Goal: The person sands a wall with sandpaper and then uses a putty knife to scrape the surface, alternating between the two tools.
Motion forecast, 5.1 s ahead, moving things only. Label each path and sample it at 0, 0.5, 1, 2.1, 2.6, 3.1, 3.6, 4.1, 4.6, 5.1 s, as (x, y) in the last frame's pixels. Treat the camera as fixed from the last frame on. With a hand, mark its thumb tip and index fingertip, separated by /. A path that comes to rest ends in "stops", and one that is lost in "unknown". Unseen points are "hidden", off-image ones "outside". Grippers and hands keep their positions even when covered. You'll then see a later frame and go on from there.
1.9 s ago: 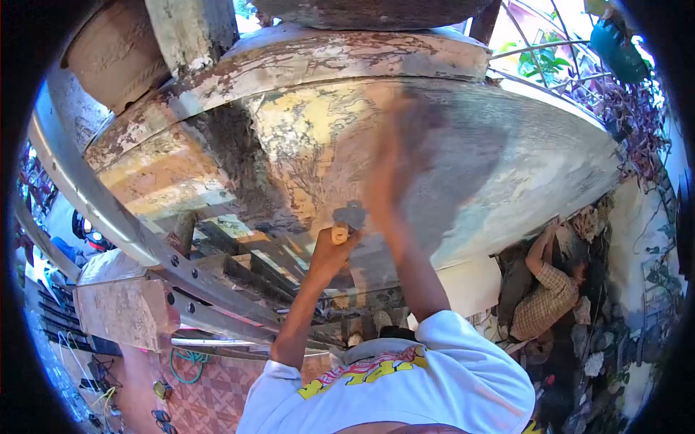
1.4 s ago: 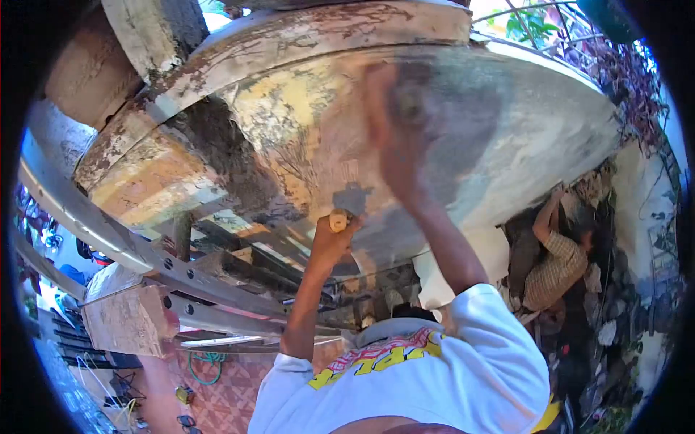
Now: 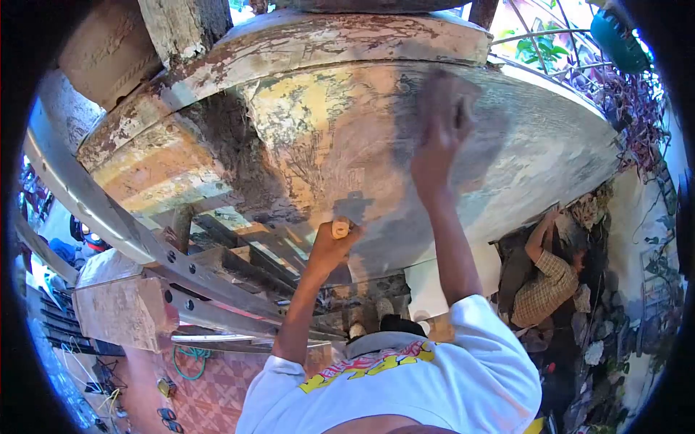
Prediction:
reddish-brown sandpaper: (447, 105) (392, 118) (392, 114) (422, 128) (413, 116) (397, 128) (416, 130) (413, 113) (400, 249) (398, 222)
wide putty knife with yellow-tipped handle: (340, 232) (334, 230) (329, 227) (343, 250) (371, 279) (350, 276) (337, 255) (315, 221) (342, 294) (336, 280)
left hand: (361, 229)/(354, 233) (357, 227)/(350, 229) (352, 227)/(346, 229) (370, 252)/(355, 257) (396, 270)/(382, 270) (388, 268)/(376, 271) (375, 256)/(364, 257) (357, 218)/(345, 225) (362, 270)/(361, 282) (347, 266)/(351, 271)
right hand: (418, 123)/(433, 86) (393, 147)/(386, 112) (395, 135)/(414, 98) (407, 148)/(403, 111) (400, 145)/(386, 108) (385, 143)/(405, 105) (387, 151)/(399, 108) (403, 145)/(402, 98) (404, 251)/(396, 240) (411, 219)/(404, 205)

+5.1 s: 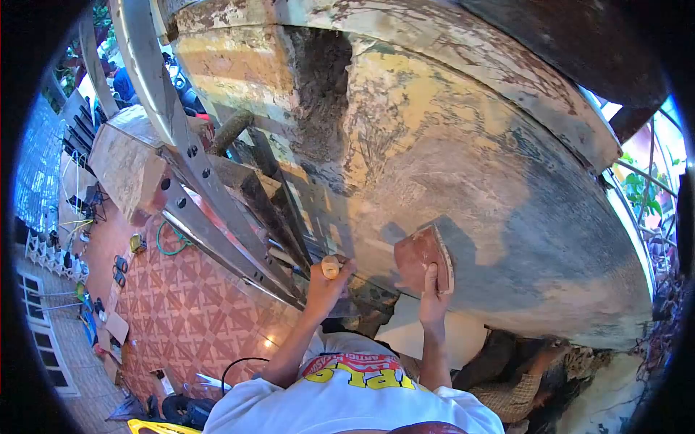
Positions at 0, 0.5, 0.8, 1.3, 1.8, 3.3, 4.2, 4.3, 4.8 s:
reddish-brown sandpaper: (422, 258) (378, 241) (376, 236) (385, 178) (383, 180) (383, 185) (419, 158) (418, 164) (387, 174)
wide putty knife with yellow-tipped handle: (332, 267) (320, 258) (321, 242) (329, 256) (317, 260) (314, 273) (318, 269) (320, 267) (304, 267)
left hand: (351, 263)/(351, 269) (340, 251)/(339, 256) (339, 239)/(338, 246) (345, 255)/(345, 261) (331, 260)/(330, 266) (329, 273)/(326, 280) (334, 271)/(332, 272) (335, 269)/(333, 272) (318, 265)/(317, 273)
right hand: (435, 264)/(438, 247) (373, 254)/(379, 233) (381, 254)/(363, 222) (392, 197)/(370, 165) (393, 198)/(367, 167) (389, 207)/(364, 174) (417, 188)/(393, 141) (406, 189)/(392, 151) (397, 191)/(379, 169)

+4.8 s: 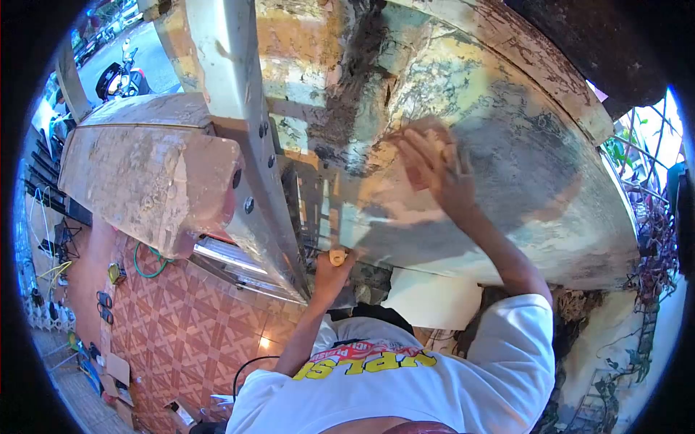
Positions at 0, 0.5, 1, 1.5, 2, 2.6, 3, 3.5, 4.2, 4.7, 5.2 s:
reddish-brown sandpaper: (422, 151) (478, 125) (442, 141) (504, 115) (436, 147) (437, 139) (424, 204) (421, 229) (416, 242) (416, 241) (407, 244)
wide putty knife with yellow-tipped handle: (338, 257) (335, 255) (337, 255) (335, 255) (339, 253) (338, 254) (355, 249) (355, 251) (349, 255) (348, 253) (344, 258)
left hand: (353, 253)/(352, 260) (353, 253)/(351, 259) (355, 253)/(352, 257) (352, 251)/(350, 255) (358, 252)/(353, 251) (357, 252)/(351, 252) (377, 244)/(375, 245) (379, 244)/(375, 240) (382, 248)/(379, 251) (378, 246)/(378, 252) (379, 254)/(369, 256)
right hand: (431, 166)/(416, 146) (469, 158)/(467, 126) (449, 160)/(434, 131) (456, 152)/(459, 116) (438, 161)/(425, 135) (438, 163)/(423, 129) (419, 225)/(434, 194) (441, 228)/(434, 217) (439, 240)/(430, 227) (437, 237)/(431, 227) (426, 248)/(422, 230)

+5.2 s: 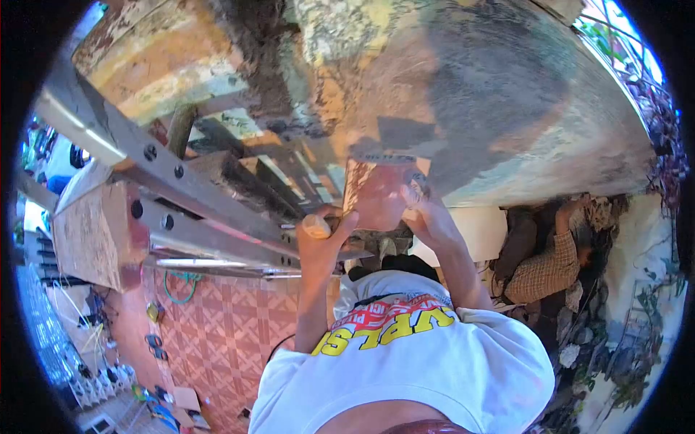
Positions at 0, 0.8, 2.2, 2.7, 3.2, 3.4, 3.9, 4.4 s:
reddish-brown sandpaper: (382, 192) (395, 150) (387, 44) (386, 44) (355, 168) (355, 201) (339, 195) (399, 239)
wide putty knife with yellow-tipped handle: (318, 228) (316, 213) (305, 231) (322, 236) (319, 233) (326, 231) (321, 237) (342, 272)
left hand: (353, 212)/(346, 217) (349, 200)/(345, 194) (327, 218)/(326, 218) (342, 225)/(343, 225) (334, 222)/(342, 222) (347, 218)/(346, 213) (333, 214)/(329, 211) (390, 253)/(389, 248)
right hand: (404, 191)/(398, 172) (389, 161)/(385, 131) (397, 69)/(362, 36) (394, 71)/(358, 35) (364, 191)/(345, 165) (367, 227)/(340, 207) (388, 254)/(386, 237) (384, 248)/(368, 248)

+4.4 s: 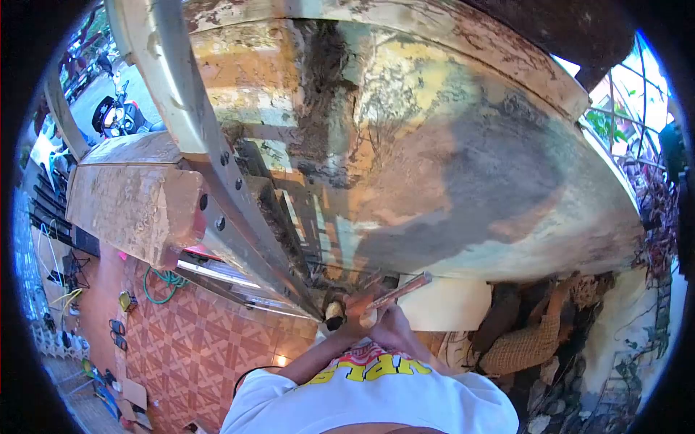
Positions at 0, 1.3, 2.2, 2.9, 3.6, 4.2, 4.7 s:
reddish-brown sandpaper: (393, 293) (346, 273) (346, 255) (362, 251) (362, 251) (363, 259) (354, 263)
wide putty knife with yellow-tipped handle: (336, 312) (407, 216) (445, 166) (439, 165) (432, 173) (429, 179) (458, 150)
left hand: (383, 304)/(383, 299) (333, 281)/(327, 287) (335, 267)/(329, 276) (350, 263)/(350, 259) (353, 262)/(351, 268) (355, 268)/(353, 277) (344, 276)/(346, 280)
right hand: (378, 299)/(363, 296) (420, 242)/(424, 234) (450, 192)/(460, 172) (447, 190)/(457, 168) (439, 197)/(454, 179) (430, 202)/(430, 198) (488, 173)/(489, 165)

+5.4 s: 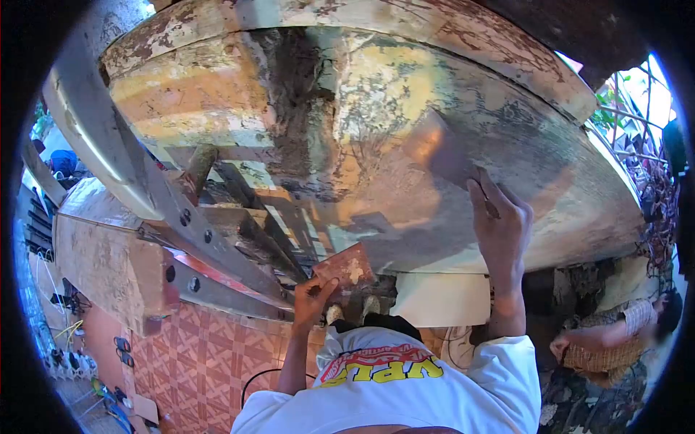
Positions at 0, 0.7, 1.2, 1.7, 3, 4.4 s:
reddish-brown sandpaper: (344, 270) (338, 268) (347, 269) (354, 269) (362, 270) (351, 279)
wide putty knife with yellow-tipped handle: (447, 159) (421, 186) (420, 182) (418, 179) (425, 179) (431, 192)
left hand: (333, 283)/(330, 291) (327, 278)/(319, 291) (337, 280)/(336, 287) (344, 279)/(344, 283) (350, 281)/(347, 290) (340, 291)/(341, 291)
right hand: (474, 185)/(479, 172) (442, 213)/(448, 201) (439, 207)/(444, 195) (442, 206)/(446, 195) (432, 209)/(439, 200) (437, 222)/(435, 221)

